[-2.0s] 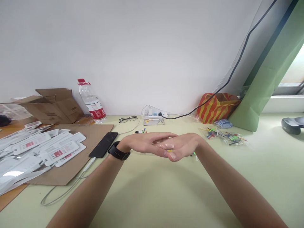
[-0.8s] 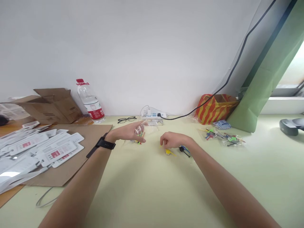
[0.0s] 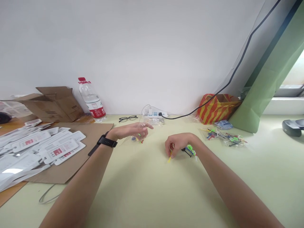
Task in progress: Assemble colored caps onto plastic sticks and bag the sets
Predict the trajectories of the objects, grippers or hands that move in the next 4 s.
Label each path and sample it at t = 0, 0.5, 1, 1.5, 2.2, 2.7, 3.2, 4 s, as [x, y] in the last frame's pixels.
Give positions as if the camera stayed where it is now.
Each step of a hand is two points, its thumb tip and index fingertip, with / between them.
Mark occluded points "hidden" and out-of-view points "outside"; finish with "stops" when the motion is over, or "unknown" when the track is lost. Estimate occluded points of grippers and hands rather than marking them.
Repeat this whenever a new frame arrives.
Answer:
clear plastic bag: [140, 133] [141, 136] [150, 139] [156, 138] [156, 136] [155, 134] [157, 136] [158, 135]
yellow stick with yellow cap: [171, 155] [173, 122] [167, 127] [160, 140] [157, 144] stops
black stick with black cap: [184, 149] [184, 149] [184, 149] [184, 149] [184, 148] [179, 115] [165, 130] [162, 136]
left hand: [148, 130]/[152, 133] [150, 130]/[156, 136] [154, 128]/[163, 139] [163, 131]/[166, 137] [164, 128]/[167, 133] [162, 125]/[166, 131] [165, 126]/[168, 131] [164, 126]/[168, 132]
right hand: [173, 161]/[170, 158] [176, 121]/[176, 119] [173, 126]/[169, 125] [173, 126]/[171, 128] [177, 146]/[178, 145] [186, 109]/[185, 111] [167, 121]/[169, 123] [176, 122]/[175, 126]

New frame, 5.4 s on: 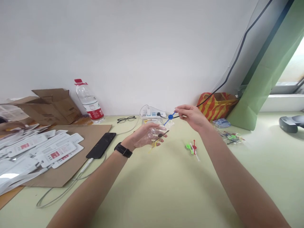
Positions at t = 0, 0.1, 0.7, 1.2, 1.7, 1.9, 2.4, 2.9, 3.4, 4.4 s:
clear plastic bag: [157, 134] [157, 134] [159, 136] [168, 137] [164, 138] [164, 135] [165, 139] [164, 139] [163, 137] [166, 137]
yellow stick with yellow cap: [154, 144] [155, 143] [160, 140] [162, 145] [164, 145] [164, 144] [164, 141] [162, 142] [160, 140] [163, 138]
black stick with black cap: [160, 136] [161, 134] [163, 136] [165, 135] [161, 134] [161, 133] [162, 135] [162, 136] [163, 135] [165, 138]
blue stick with blue cap: [171, 117] [166, 121] [157, 140] [167, 140] [165, 138] [165, 135] [166, 137] [165, 138] [165, 136] [169, 138]
green stick with green cap: [188, 147] [188, 147] [188, 147] [188, 147] [188, 147] [188, 147] [184, 130] [169, 117] [172, 128] [171, 139]
left hand: [161, 125]/[165, 131] [161, 125]/[166, 130] [164, 129]/[170, 129] [160, 140]/[171, 134] [170, 143]/[168, 137] [170, 144]/[168, 136] [170, 146]/[169, 142] [166, 147]/[168, 143] [163, 143]/[163, 144] [170, 143]/[168, 137]
right hand: [176, 111]/[176, 110] [170, 113]/[171, 113] [166, 129]/[161, 125] [178, 122]/[176, 124] [182, 122]/[181, 121] [185, 138]/[184, 137] [182, 124]/[182, 123] [173, 111]/[172, 111] [171, 122]/[171, 125] [189, 137]/[192, 136]

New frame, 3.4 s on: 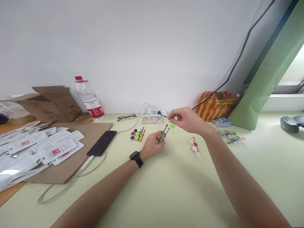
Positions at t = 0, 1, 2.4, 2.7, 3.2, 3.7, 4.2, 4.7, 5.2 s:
green stick with green cap: [172, 126] [171, 138] [165, 136] [165, 135] [166, 135] [167, 138] stops
red stick with red cap: [195, 144] [195, 144] [162, 135] [162, 134] [161, 134] [162, 135] [165, 138] [165, 140] [165, 137]
white stick with white cap: [194, 149] [194, 149] [194, 149] [194, 149] [195, 148] [185, 118] [176, 121] [173, 120] [170, 124]
left hand: [163, 142]/[163, 142] [169, 142]/[168, 136] [167, 139]/[164, 136] [166, 140]/[165, 135] [167, 139]/[164, 134] [169, 142]/[166, 136] [171, 145]/[169, 139] stops
right hand: [171, 120]/[171, 123] [189, 136]/[192, 134] [160, 123]/[162, 126] [177, 120]/[180, 121] [200, 149]/[196, 147] [185, 117]/[185, 118] [173, 118]/[176, 122] [171, 113]/[170, 115] [170, 117]/[168, 119]

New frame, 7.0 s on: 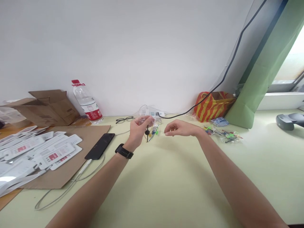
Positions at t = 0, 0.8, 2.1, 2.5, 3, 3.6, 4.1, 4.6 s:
clear plastic bag: [151, 127] [156, 131] [156, 126] [155, 124] [156, 126] [160, 128] [158, 127] [157, 126]
yellow stick with yellow cap: [151, 135] [156, 138] [158, 134] [151, 133] [156, 134] [166, 137] [160, 134] [159, 134]
black stick with black cap: [147, 132] [150, 136] [152, 133] [149, 129] [150, 133] [158, 134] [155, 133] [153, 133]
blue stick with blue cap: [153, 132] [159, 136] [163, 132] [155, 131] [152, 137] [163, 135] [157, 137] [162, 133]
green stick with green cap: [157, 133] [161, 139] [160, 137] [157, 134] [158, 138] [160, 138] stops
left hand: [153, 118]/[152, 117] [158, 123]/[158, 121] [147, 115]/[148, 113] [147, 113]/[148, 112] [150, 116]/[150, 111] [153, 118]/[153, 119] [152, 118]/[153, 117] [148, 115]/[150, 113]
right hand: [167, 137]/[167, 137] [161, 118]/[162, 121] [169, 112]/[167, 113] [168, 110]/[167, 113] [163, 115]/[162, 115] [164, 116]/[163, 116] [166, 114]/[165, 115] [168, 113]/[165, 110]

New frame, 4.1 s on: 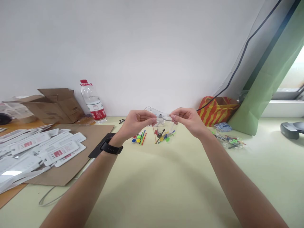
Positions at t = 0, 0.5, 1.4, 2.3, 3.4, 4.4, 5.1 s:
clear plastic bag: [163, 129] [162, 128] [162, 127] [162, 131] [167, 139] [163, 140] [163, 136]
yellow stick with yellow cap: [165, 136] [164, 137] [162, 135] [162, 137] [166, 146] [158, 147] [159, 142]
black stick with black cap: [160, 135] [158, 135] [156, 133] [157, 135] [164, 142] [157, 143] [159, 139]
blue stick with blue cap: [161, 139] [166, 135] [158, 137] [158, 139] [170, 144] [163, 145] [163, 141]
green stick with green cap: [167, 139] [166, 140] [164, 138] [164, 140] [171, 148] [164, 149] [164, 144]
red stick with red cap: [156, 132] [154, 132] [153, 129] [154, 132] [161, 138] [158, 138] [158, 136]
left hand: [158, 120]/[158, 120] [154, 117]/[156, 115] [155, 116]/[154, 115] [162, 123]/[161, 124] [162, 131]/[162, 131] [165, 131]/[160, 134] [164, 130]/[163, 131]
right hand: [171, 117]/[170, 118] [174, 116]/[170, 113] [173, 114]/[169, 112] [164, 122]/[163, 123] [167, 128]/[170, 133] [165, 130]/[168, 135] [164, 129]/[166, 134]

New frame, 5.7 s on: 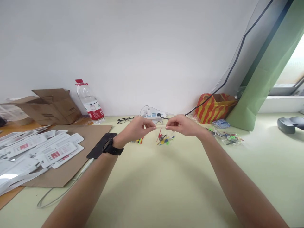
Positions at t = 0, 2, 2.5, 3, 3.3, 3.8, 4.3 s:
clear plastic bag: [164, 136] [215, 133] stops
bunch of colored plastic sticks: [141, 141] [165, 155] [165, 155] [168, 157] [168, 158] [171, 160] [167, 163]
blue round cap: hidden [132, 140] [142, 139] hidden hidden hidden [154, 151]
left hand: [157, 128]/[155, 132] [166, 156]/[169, 146] [145, 142]/[147, 137] [169, 152]/[170, 142] [164, 155]/[169, 148] [161, 158]/[165, 152] [159, 151]/[161, 149]

